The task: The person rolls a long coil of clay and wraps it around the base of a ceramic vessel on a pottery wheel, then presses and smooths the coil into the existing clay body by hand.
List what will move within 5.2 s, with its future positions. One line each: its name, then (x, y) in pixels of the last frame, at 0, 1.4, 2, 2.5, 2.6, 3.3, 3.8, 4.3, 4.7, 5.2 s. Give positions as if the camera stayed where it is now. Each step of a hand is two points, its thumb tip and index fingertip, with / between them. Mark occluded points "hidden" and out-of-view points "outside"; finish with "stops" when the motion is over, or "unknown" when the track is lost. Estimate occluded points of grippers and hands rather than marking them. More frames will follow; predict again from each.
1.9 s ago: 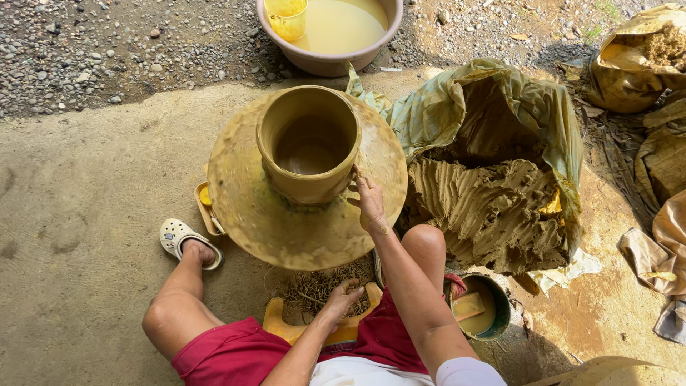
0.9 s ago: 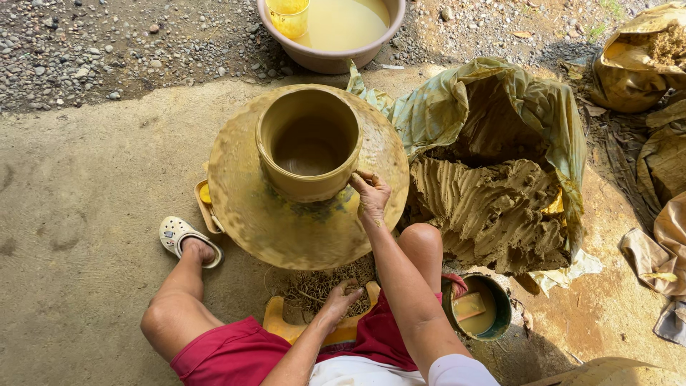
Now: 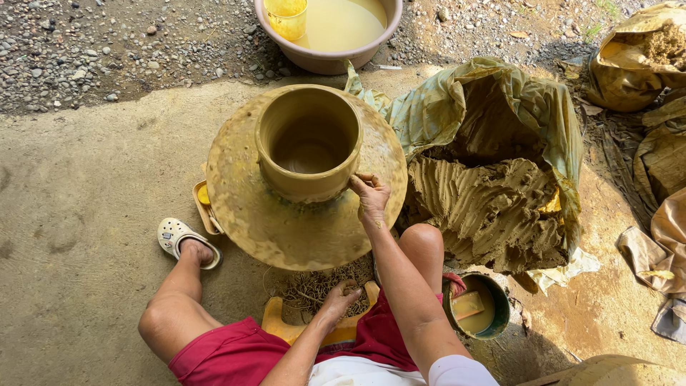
left hand: (360, 291)/(355, 282) (362, 298)/(353, 281) (230, 211)/(212, 206) (310, 253)/(320, 264) (344, 274)/(342, 272) (357, 287)/(355, 282) (355, 287)/(353, 282) (355, 286)/(352, 281) (355, 285)/(352, 280) (350, 283)/(347, 277)
right hand: (355, 177)/(357, 175) (352, 179)/(354, 177) (359, 171)/(361, 160) (351, 174)/(351, 165) (351, 175)/(352, 165) (351, 177)/(352, 167) (349, 178)/(351, 168) (346, 180)/(348, 170) (344, 182)/(348, 173) (384, 184)/(389, 187)

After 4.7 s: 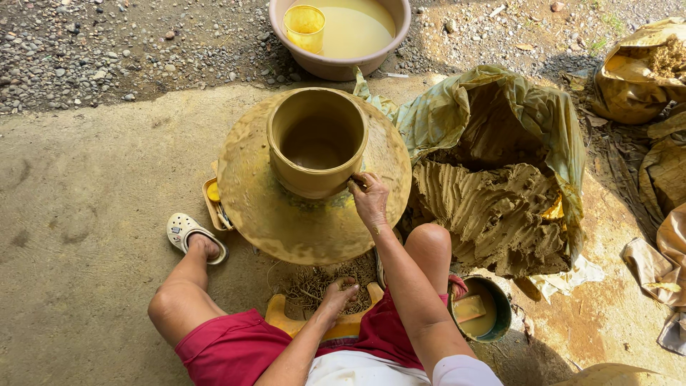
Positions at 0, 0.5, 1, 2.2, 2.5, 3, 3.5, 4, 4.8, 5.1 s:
left hand: (358, 286)/(355, 282) (352, 284)/(350, 279) (345, 290)/(344, 285) (351, 298)/(348, 292) (321, 279)/(323, 279) (275, 253)/(288, 276) (351, 297)/(350, 293) (356, 300)/(354, 295) (284, 252)/(259, 259) (207, 213)/(225, 214)
right hand: (350, 183)/(353, 174) (389, 185)/(394, 187) (497, 228)/(510, 202) (457, 308)/(457, 313) (489, 282)/(489, 289) (364, 152)/(365, 138) (360, 158)/(358, 149) (360, 161)/(355, 150) (367, 161)/(359, 156) (369, 164)/(361, 158)

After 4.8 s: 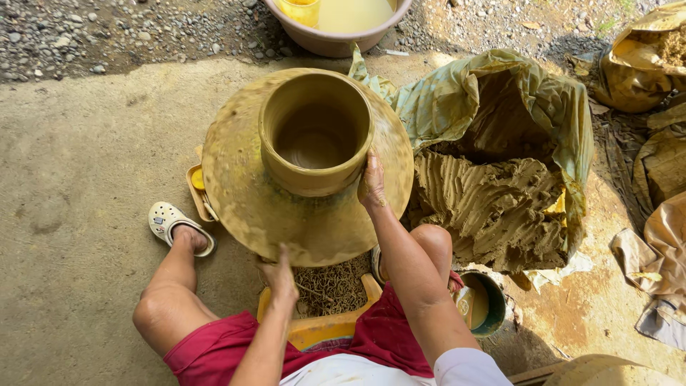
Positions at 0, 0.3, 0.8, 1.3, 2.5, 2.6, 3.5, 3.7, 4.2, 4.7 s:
red cloth strip: (456, 280) (456, 280) (456, 280) (456, 280) (456, 280) (459, 271) (481, 294) (458, 299) (464, 284) (460, 287)
left hand: (284, 244)/(256, 248) (203, 200)/(220, 200) (361, 276)/(356, 270) (309, 283)/(308, 274) (314, 287)/(314, 280) (313, 287)/(313, 280) (317, 290)/(314, 282) (310, 291)/(308, 282) stops
right hand: (373, 150)/(365, 144) (375, 154)/(367, 146) (372, 151)/(367, 142) (474, 228)/(468, 227) (433, 292)/(439, 278) (427, 277)/(426, 265) (460, 296)/(455, 283) (432, 297)/(433, 291) (441, 279)/(440, 284) (438, 281)/(437, 283)

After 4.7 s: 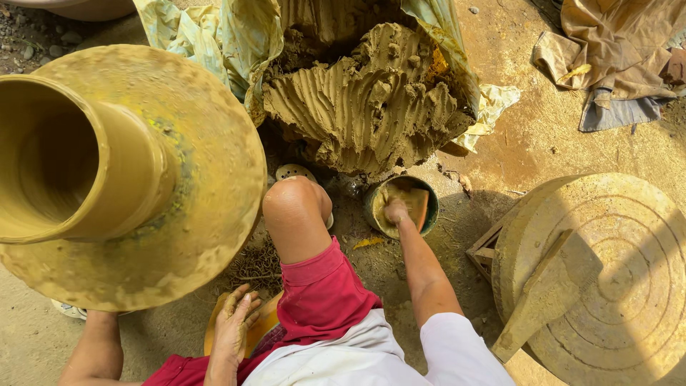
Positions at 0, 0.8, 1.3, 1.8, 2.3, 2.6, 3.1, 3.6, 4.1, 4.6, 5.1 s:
round pottery wheel: (124, 179) (124, 179) (124, 179) (124, 179) (124, 179) (124, 179) (124, 179) (162, 177) (159, 182) (159, 182) (167, 183)
wet clay pot: (70, 161) (70, 161) (70, 161) (70, 161) (70, 161) (70, 161) (70, 161) (80, 149) (97, 150) (86, 152) (83, 155)
red cloth strip: (392, 206) (414, 203) (527, 315) (484, 269) (473, 222) (423, 246) (276, 144) (193, 161) (186, 165) (182, 169) (184, 173)
left hand: (247, 296)/(247, 287) (228, 281)/(214, 258) (462, 228)/(475, 211) (477, 213)/(482, 204) (477, 118)/(482, 106) (494, 139)/(487, 144) (420, 214)/(429, 190) (187, 264)/(196, 273) (288, 266)/(288, 257) (275, 279)/(277, 266) (151, 277)/(158, 299)
right hand: (386, 197)/(387, 199) (409, 184)/(410, 189) (448, 216)/(471, 222) (410, 226)/(407, 218) (408, 233)/(402, 221) (419, 176)/(410, 164) (282, 70)/(272, 67) (209, 117)/(209, 113) (211, 123)/(221, 125) (208, 124)/(219, 127) (203, 126)/(213, 131)

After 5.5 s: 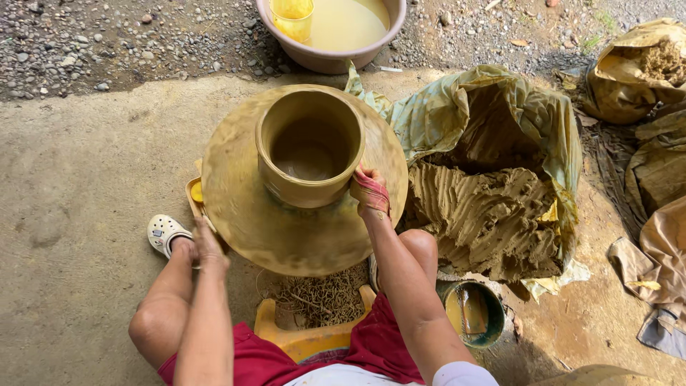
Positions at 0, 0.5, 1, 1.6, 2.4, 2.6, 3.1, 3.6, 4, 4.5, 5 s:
left hand: (196, 215)/(214, 212) (206, 224)/(233, 220) (356, 292)/(358, 287) (349, 292)/(351, 289) (356, 304)/(353, 294) (344, 299)/(342, 291) (267, 244)/(265, 249) (355, 295)/(355, 289) (336, 281)/(338, 278) (306, 262)/(320, 278) (343, 294)/(342, 289)

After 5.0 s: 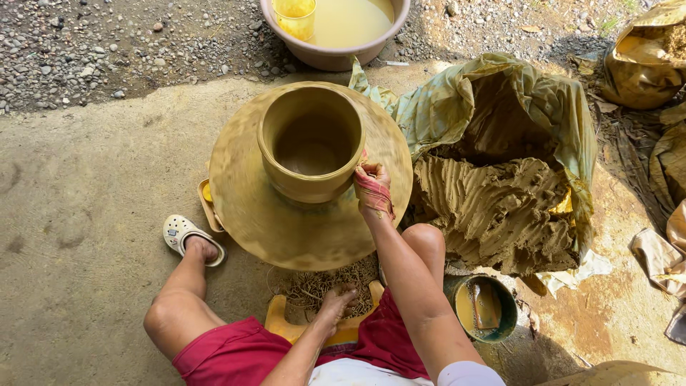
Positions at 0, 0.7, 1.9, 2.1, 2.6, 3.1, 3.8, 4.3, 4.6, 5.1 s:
red cloth strip: (373, 190) (372, 190) (372, 183) (374, 183) (374, 184) (458, 166) (501, 304) (462, 294) (450, 296) (450, 296)
left hand: (355, 291)/(355, 287) (355, 291)/(353, 287) (352, 289)/(351, 286) (353, 288)/(352, 285) (352, 287)/(350, 283) (351, 289)/(351, 284) (342, 281)/(342, 275) (340, 286)/(339, 280) (339, 284)/(339, 278) (319, 275)/(319, 272)
right hand: (355, 165)/(363, 167) (359, 164)/(363, 168) (356, 162)/(363, 164) (356, 164)/(364, 166) (357, 165)/(364, 168) (451, 141)/(452, 140) (485, 301)/(508, 295) (445, 294)/(449, 288) (480, 256)/(480, 242) (481, 230)/(481, 205)

